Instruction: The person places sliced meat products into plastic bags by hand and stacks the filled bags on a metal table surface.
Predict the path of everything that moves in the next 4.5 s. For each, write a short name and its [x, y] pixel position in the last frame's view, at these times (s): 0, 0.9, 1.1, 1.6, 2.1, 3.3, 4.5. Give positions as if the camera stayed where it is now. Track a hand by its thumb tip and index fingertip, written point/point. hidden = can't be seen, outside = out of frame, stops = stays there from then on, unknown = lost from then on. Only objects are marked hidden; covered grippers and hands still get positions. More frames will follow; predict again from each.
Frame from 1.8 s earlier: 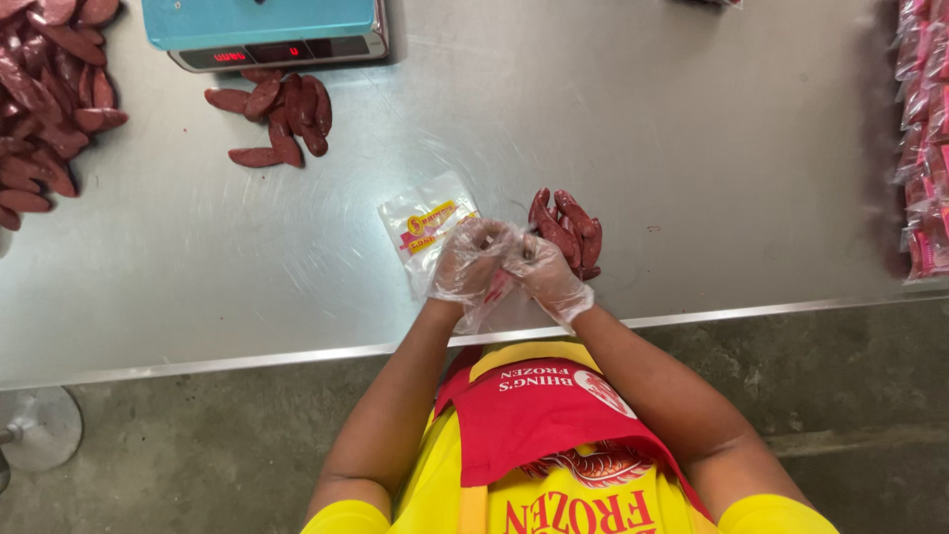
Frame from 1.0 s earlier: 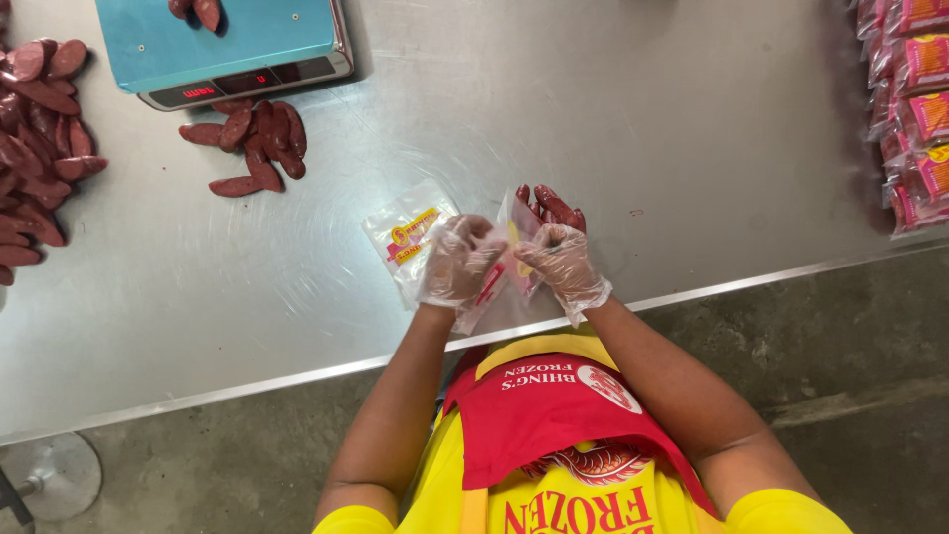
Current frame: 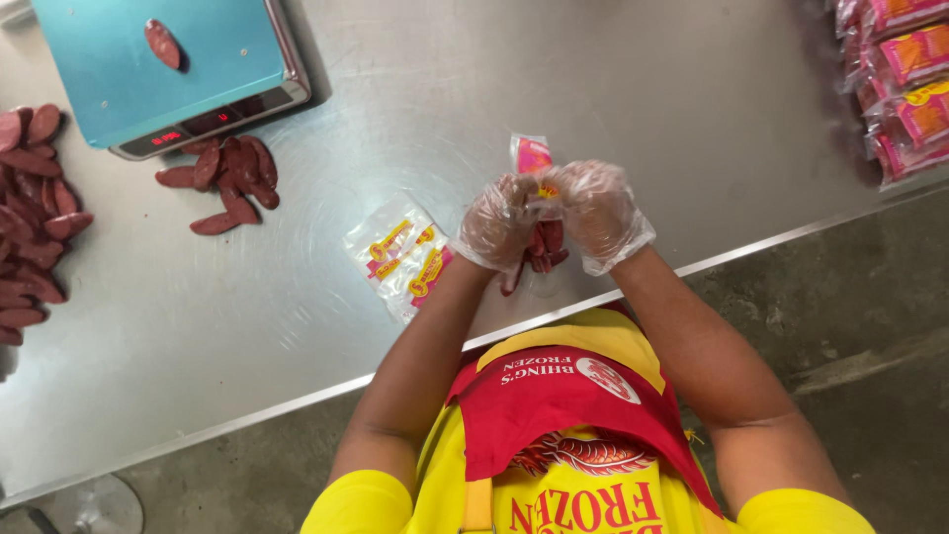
pink and yellow printed plastic bag: [535, 171] [598, 213] stops
left hand: [526, 206]/[532, 203] [554, 273]/[556, 281] [566, 275]/[556, 262] [541, 224]/[548, 233] [462, 248]/[450, 226] [490, 252]/[499, 245] [580, 253]/[581, 246]
right hand: [546, 202]/[555, 170] [579, 236]/[573, 218] [575, 234]/[569, 211] [570, 239]/[561, 222] [583, 242]/[581, 208] [577, 238]/[572, 216] [585, 268]/[585, 226]

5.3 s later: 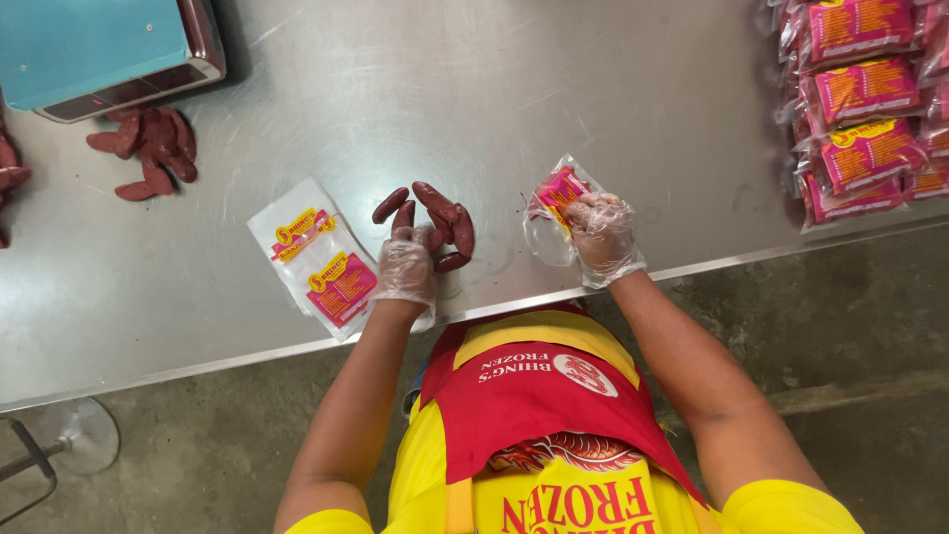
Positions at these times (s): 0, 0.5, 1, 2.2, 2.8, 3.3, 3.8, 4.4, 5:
pink and yellow printed plastic bag: [562, 203] [564, 199] [555, 199] [580, 199] stops
red sausage slice: [497, 243] [541, 240] hidden hidden hidden hidden hidden hidden hidden
red sausage slice: [451, 261] [451, 261] [451, 261] [451, 261] [451, 261] [463, 257] [540, 223] hidden hidden
left hand: [430, 247]/[432, 227] [532, 251]/[534, 234] [552, 230]/[546, 236] [461, 226]/[461, 231] [561, 210]/[561, 207] [456, 264]/[454, 250] [531, 232]/[522, 231] [476, 211]/[474, 202] [389, 202]/[395, 208]
right hand: [573, 220]/[569, 214] [583, 218]/[571, 212] [555, 188]/[541, 174] [551, 230]/[574, 203] [559, 229]/[560, 211] [560, 231]/[567, 199] [554, 229]/[553, 205] [550, 231]/[551, 205] [549, 219]/[547, 197]

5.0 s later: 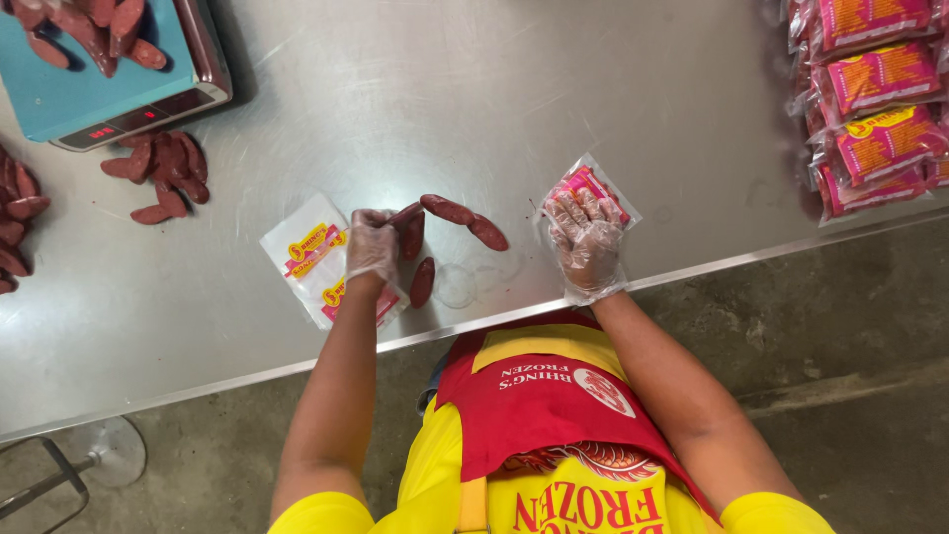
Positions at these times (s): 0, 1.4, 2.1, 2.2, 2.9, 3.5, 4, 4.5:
left hand: [396, 218]/[401, 223] [543, 217]/[540, 211] [547, 201]/[550, 194] [548, 204]/[555, 185] [565, 175]/[567, 170] [544, 199]/[555, 182] [541, 218]/[541, 210] [427, 243]/[422, 224]
right hand: [556, 226]/[552, 204] [552, 227]/[547, 206] [558, 223]/[554, 198] [558, 224]/[553, 199] [556, 223]/[549, 197] [555, 224]/[548, 198] [565, 235]/[557, 211] [579, 257]/[548, 228]

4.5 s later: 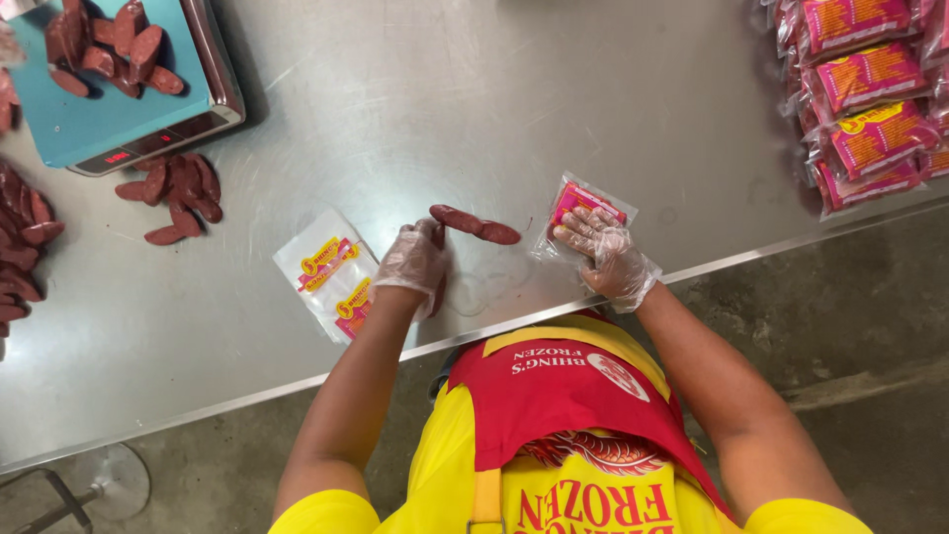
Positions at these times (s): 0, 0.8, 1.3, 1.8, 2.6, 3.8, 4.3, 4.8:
long red sausage slice: [457, 220] [481, 249] [548, 254] hidden hidden hidden hidden hidden
red sausage slice: [498, 233] [498, 233] [498, 233] [498, 233] [540, 263] hidden hidden hidden
red sausage slice: [437, 236] [425, 242] [425, 242] [425, 242] [425, 242] [472, 242] [552, 244] hidden
left hand: [441, 247]/[436, 229] [500, 261]/[497, 245] [566, 257]/[570, 246] [576, 260]/[577, 243] [531, 276]/[535, 261] [468, 242]/[483, 241] [569, 247]/[577, 243] [569, 234]/[571, 242]
right hand: [589, 260]/[559, 231] [581, 260]/[579, 242] [578, 255]/[574, 240] [582, 259]/[581, 247] [585, 256]/[583, 232] [578, 254]/[579, 231] [581, 254]/[577, 234] [582, 256]/[574, 240]

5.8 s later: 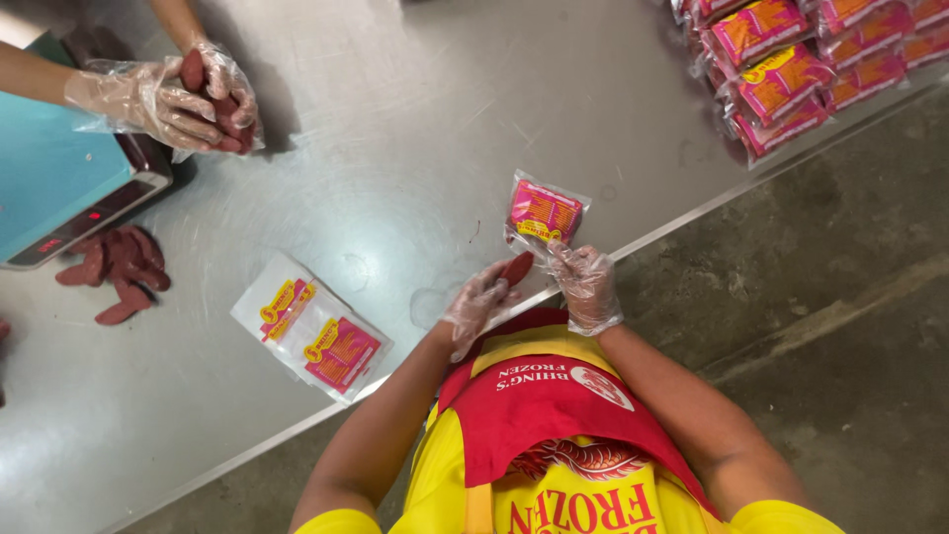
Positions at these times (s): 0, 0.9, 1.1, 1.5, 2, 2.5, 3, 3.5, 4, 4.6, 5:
pink and yellow printed plastic bag: [543, 217] [544, 218] [545, 220] [552, 222] [551, 223] [542, 227] [546, 224] [549, 221] [553, 223] [551, 225] [541, 242]
left hand: [506, 282]/[512, 264] [548, 246]/[547, 234] [546, 249]/[547, 239] [515, 256]/[503, 233] [561, 257]/[575, 234] [554, 257]/[565, 237] [549, 254]/[563, 229] [555, 262]/[570, 232] [521, 251]/[525, 223] [506, 257]/[526, 215] [541, 252]/[526, 236]
right hand: [553, 263]/[552, 245] [548, 263]/[544, 255] [547, 264]/[544, 254] [548, 274]/[555, 246] [566, 263]/[576, 265] [561, 273]/[567, 274] [565, 275]/[567, 273] [569, 272]/[573, 271] [558, 272]/[563, 264] [568, 247]/[569, 249] [562, 232]/[559, 233]

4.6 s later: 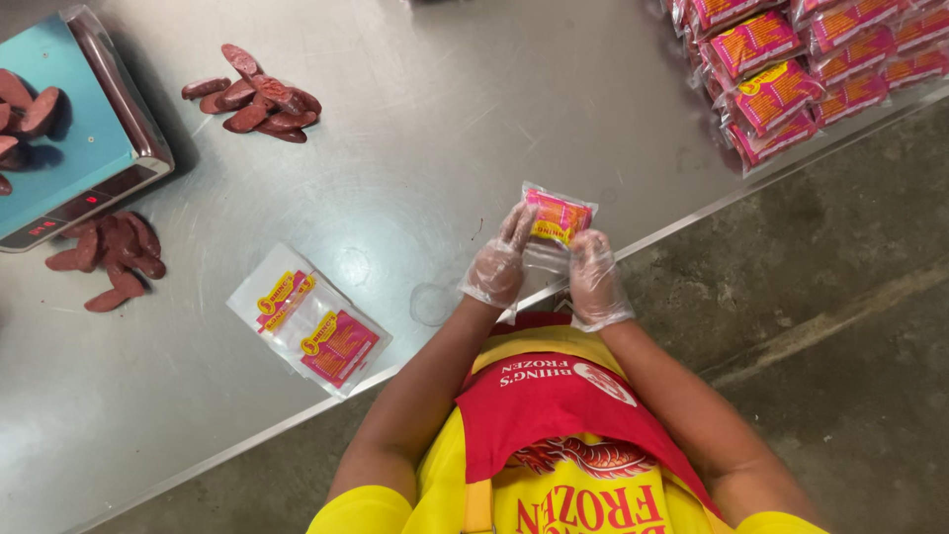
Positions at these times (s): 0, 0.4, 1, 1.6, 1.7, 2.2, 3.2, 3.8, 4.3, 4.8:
pink and yellow printed plastic bag: [556, 223] [546, 239] [535, 237] [506, 289] [495, 276] [429, 280] [464, 263] [453, 238] [460, 250] [453, 244]
left hand: [510, 253]/[531, 212] [547, 248]/[532, 232] [532, 230]/[531, 236] [487, 259]/[498, 253] [464, 250]/[478, 246] [371, 257]/[395, 239] [442, 235]/[454, 225] [435, 235]/[440, 222] [444, 252]/[448, 250] [402, 221]/[393, 222]
right hand: [572, 245]/[574, 247] [567, 229]/[563, 230] [569, 207]/[526, 208] [484, 230]/[461, 256] [479, 228]/[464, 249] [430, 261]/[430, 248] [486, 207]/[468, 219] [464, 226]/[459, 220] [475, 256]/[472, 257] [470, 227]/[461, 218]

